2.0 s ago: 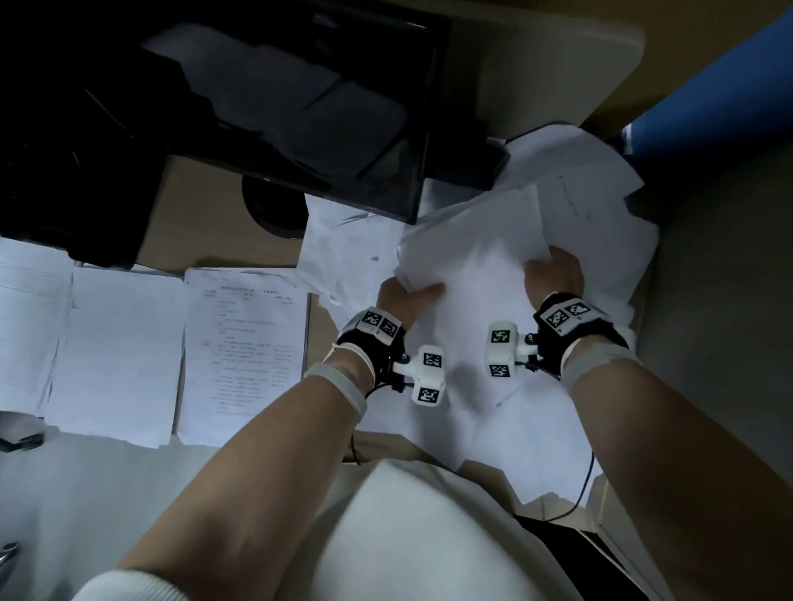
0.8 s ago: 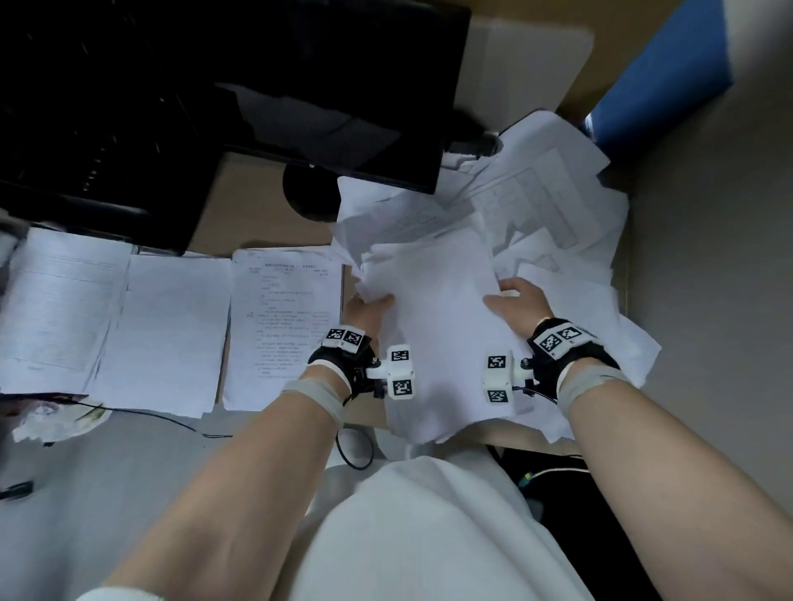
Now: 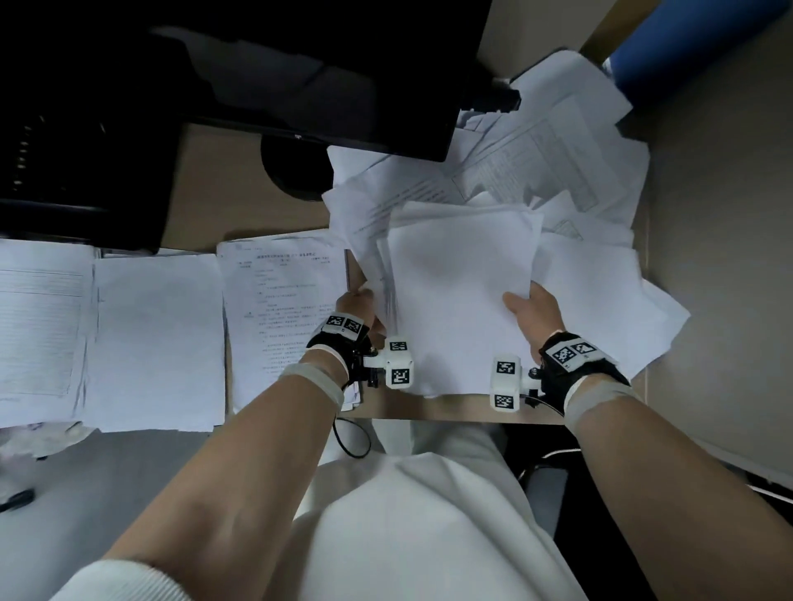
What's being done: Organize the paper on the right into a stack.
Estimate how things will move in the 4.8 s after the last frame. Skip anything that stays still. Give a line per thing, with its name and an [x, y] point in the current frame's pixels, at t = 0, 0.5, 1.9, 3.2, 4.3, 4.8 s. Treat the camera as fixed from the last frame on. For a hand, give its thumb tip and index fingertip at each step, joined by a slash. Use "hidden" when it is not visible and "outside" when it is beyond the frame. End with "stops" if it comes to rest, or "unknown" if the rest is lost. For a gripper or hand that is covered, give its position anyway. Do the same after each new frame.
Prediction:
stack of white paper: [458, 301] [423, 257] [495, 203] [500, 302] [443, 303] [436, 313]
left hand: [370, 292]/[369, 297] [368, 274]/[372, 267] [444, 240]/[434, 210] [441, 267]/[434, 259] [382, 294]/[377, 304] [405, 340]/[394, 318]
right hand: [505, 297]/[502, 288] [468, 232]/[470, 228] [539, 220]/[550, 211] [524, 318]/[526, 329] [475, 301]/[482, 301] [451, 311]/[491, 309]

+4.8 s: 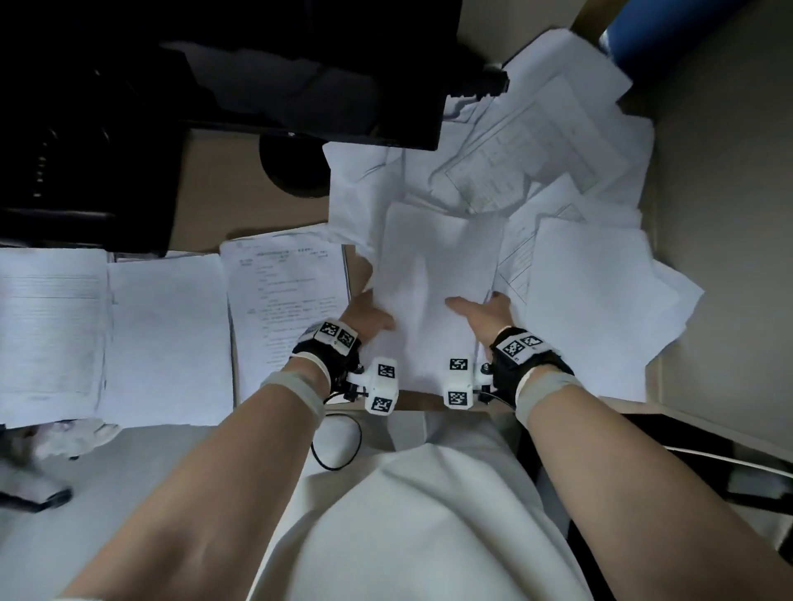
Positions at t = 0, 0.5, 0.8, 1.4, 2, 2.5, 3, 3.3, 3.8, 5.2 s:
stack of white paper: [434, 301] [530, 278] [600, 305] [572, 302] [530, 251] [464, 249] [459, 231] [475, 243] [570, 278] [537, 201]
left hand: [401, 328]/[392, 307] [471, 310]/[476, 307] [554, 326]/[537, 317] [529, 311]/[512, 300] [510, 302]/[509, 305] [481, 279]/[469, 301] [440, 244]/[427, 249] [436, 258]/[429, 253] [505, 273]/[486, 277] [480, 184]/[461, 170]
right hand: [448, 298]/[491, 295] [554, 304]/[559, 301] [652, 323]/[648, 312] [615, 329]/[638, 314] [597, 236]/[578, 220] [497, 187]/[493, 186] [492, 207]/[515, 186] [511, 230]/[514, 230] [605, 292]/[616, 293] [546, 230]/[553, 244]

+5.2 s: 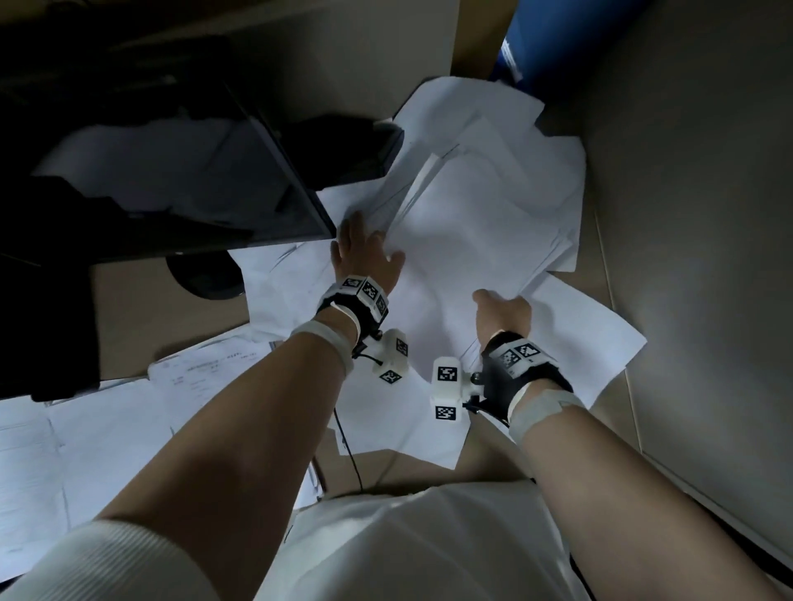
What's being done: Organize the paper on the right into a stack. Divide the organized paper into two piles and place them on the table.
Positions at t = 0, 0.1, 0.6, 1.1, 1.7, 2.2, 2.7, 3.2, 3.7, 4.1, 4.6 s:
stack of white paper: [465, 260] [463, 258] [463, 285] [460, 362] [393, 304] [380, 348] [335, 384] [104, 476] outside outside outside
left hand: [399, 253]/[380, 237] [403, 253]/[379, 236] [414, 296]/[385, 274] [403, 389]/[385, 362] [318, 371]/[310, 340] [327, 385]/[311, 355] [296, 428]/[286, 415] [96, 521]/[83, 496] outside outside outside
right hand: [478, 294]/[492, 302] [480, 294]/[493, 301] [479, 312]/[517, 312] [498, 400]/[508, 388] [451, 339]/[468, 340] [428, 368]/[433, 355] [381, 371]/[384, 366] [187, 486]/[197, 469] outside outside outside

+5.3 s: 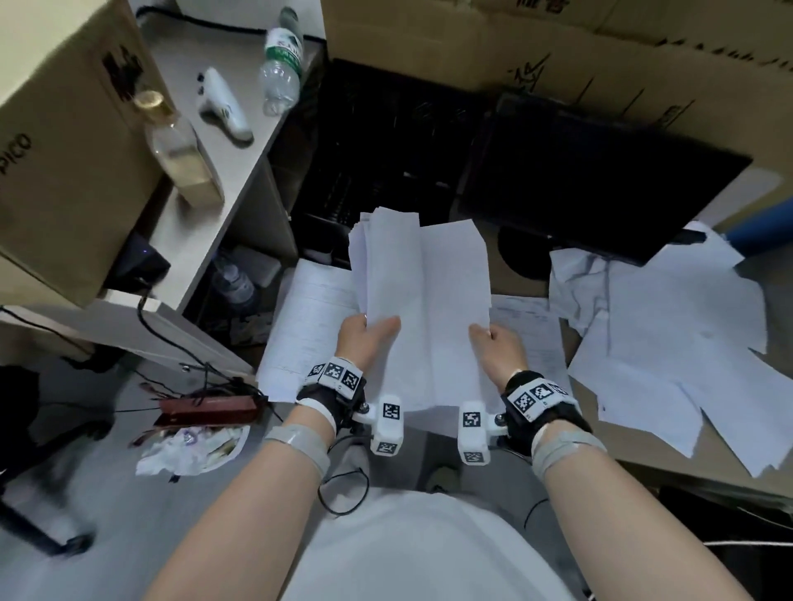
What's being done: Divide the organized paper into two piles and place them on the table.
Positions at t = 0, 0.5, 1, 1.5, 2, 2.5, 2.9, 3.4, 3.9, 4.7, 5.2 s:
stack of white paper: [392, 304] [369, 299] [353, 309] [374, 308] [378, 315] [353, 336] [297, 300] [284, 277] [281, 273] [279, 273] [338, 258]
blank white sheet: [454, 310] [485, 330] [432, 353] [440, 325] stops
printed form sheet: hidden hidden hidden hidden hidden [402, 333] [356, 319] [351, 329] [358, 329] [350, 325] [329, 328]
left hand: [397, 319]/[394, 326] [374, 316]/[370, 316] [359, 321]/[352, 328] [371, 310]/[377, 324] [379, 319]/[381, 338] [346, 351]/[342, 365] [288, 330]/[292, 332] [278, 293]/[278, 293] [273, 289]/[272, 294] [270, 289]/[271, 291] [337, 271]/[336, 266]
right hand: [476, 326]/[485, 345] [528, 349]/[519, 362] [466, 366]/[471, 367] [388, 325]/[400, 313] [389, 355]/[397, 326] [427, 349]/[421, 367] [372, 339]/[368, 352] [361, 340]/[365, 345] [385, 351]/[384, 350] [351, 334]/[374, 316] [348, 295]/[347, 288]

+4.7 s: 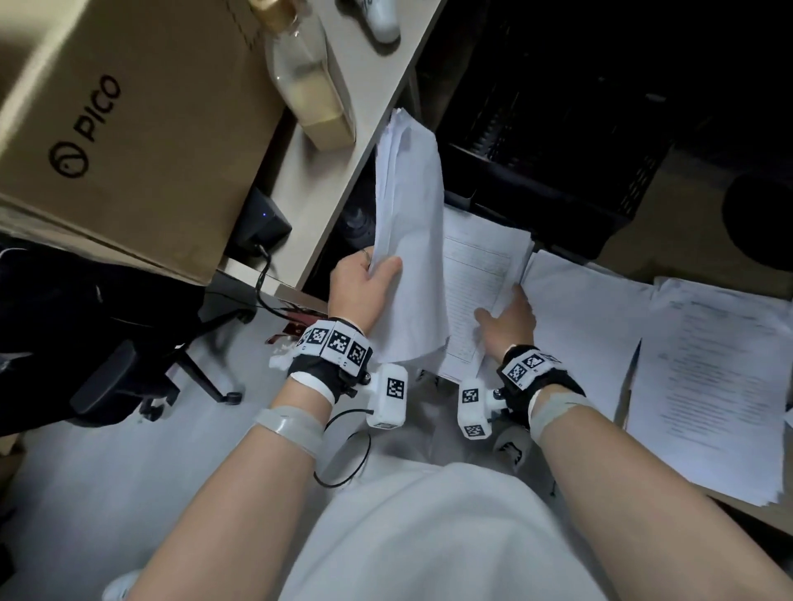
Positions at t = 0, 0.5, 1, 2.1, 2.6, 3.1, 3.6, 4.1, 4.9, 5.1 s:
stack of white paper: [409, 238] [488, 231] [568, 296] [598, 292] [505, 280] [533, 301] [658, 330] [724, 347] [597, 301] [515, 293]
printed form sheet: [477, 291] [460, 296] [441, 301] stops
blank white sheet: hidden hidden hidden outside [662, 379] outside outside stops
printed form sheet: hidden hidden hidden hidden hidden hidden hidden hidden [756, 356] [665, 341]
left hand: [396, 259]/[397, 259] [485, 253]/[483, 242] [567, 323]/[572, 340] [591, 331]/[588, 337] [507, 310]/[500, 323] [532, 335]/[529, 357] [673, 354]/[662, 383] [755, 399]/[723, 379] [597, 344]/[582, 328] [528, 331]/[508, 324]
right hand: [478, 309]/[510, 288] [492, 283]/[491, 267] [610, 305]/[610, 278] [683, 349]/[671, 360] [608, 394]/[608, 397] [615, 370]/[639, 344] [689, 387]/[691, 339] [788, 380]/[747, 361] [706, 361]/[684, 373] [668, 359]/[653, 363]

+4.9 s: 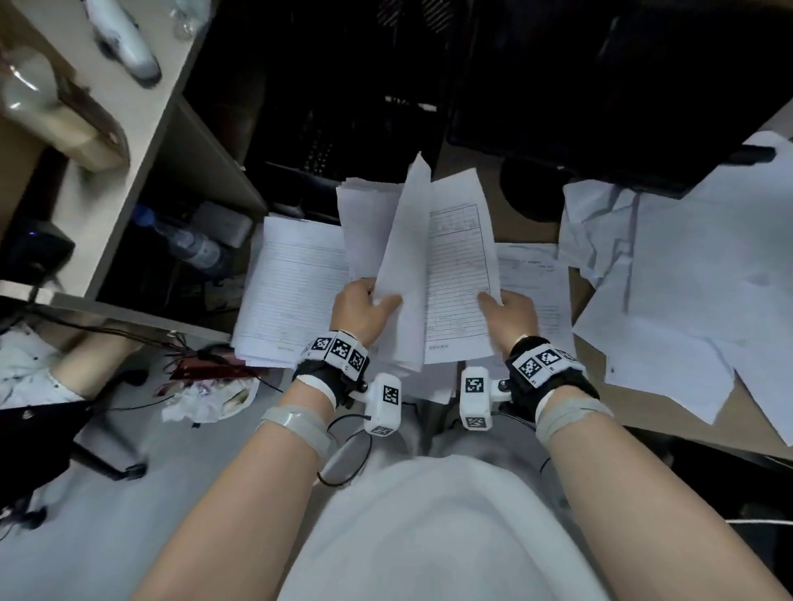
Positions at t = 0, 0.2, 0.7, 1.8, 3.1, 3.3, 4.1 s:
stack of white paper: [392, 263] [324, 268] [248, 255] [355, 243] [379, 214] [377, 212] [348, 252]
printed form sheet: [458, 266] [419, 273] [336, 281] [279, 286] stops
left hand: [398, 296]/[389, 288] [340, 298]/[329, 297] [259, 289]/[254, 291] [379, 285]/[374, 276] [387, 258]/[392, 247] [395, 245]/[393, 245] [349, 281]/[351, 277]
right hand: [479, 291]/[472, 306] [462, 299]/[459, 307] [355, 303]/[364, 308] [379, 276]/[377, 259] [414, 255]/[418, 266] [411, 251]/[411, 260] [449, 298]/[459, 315]

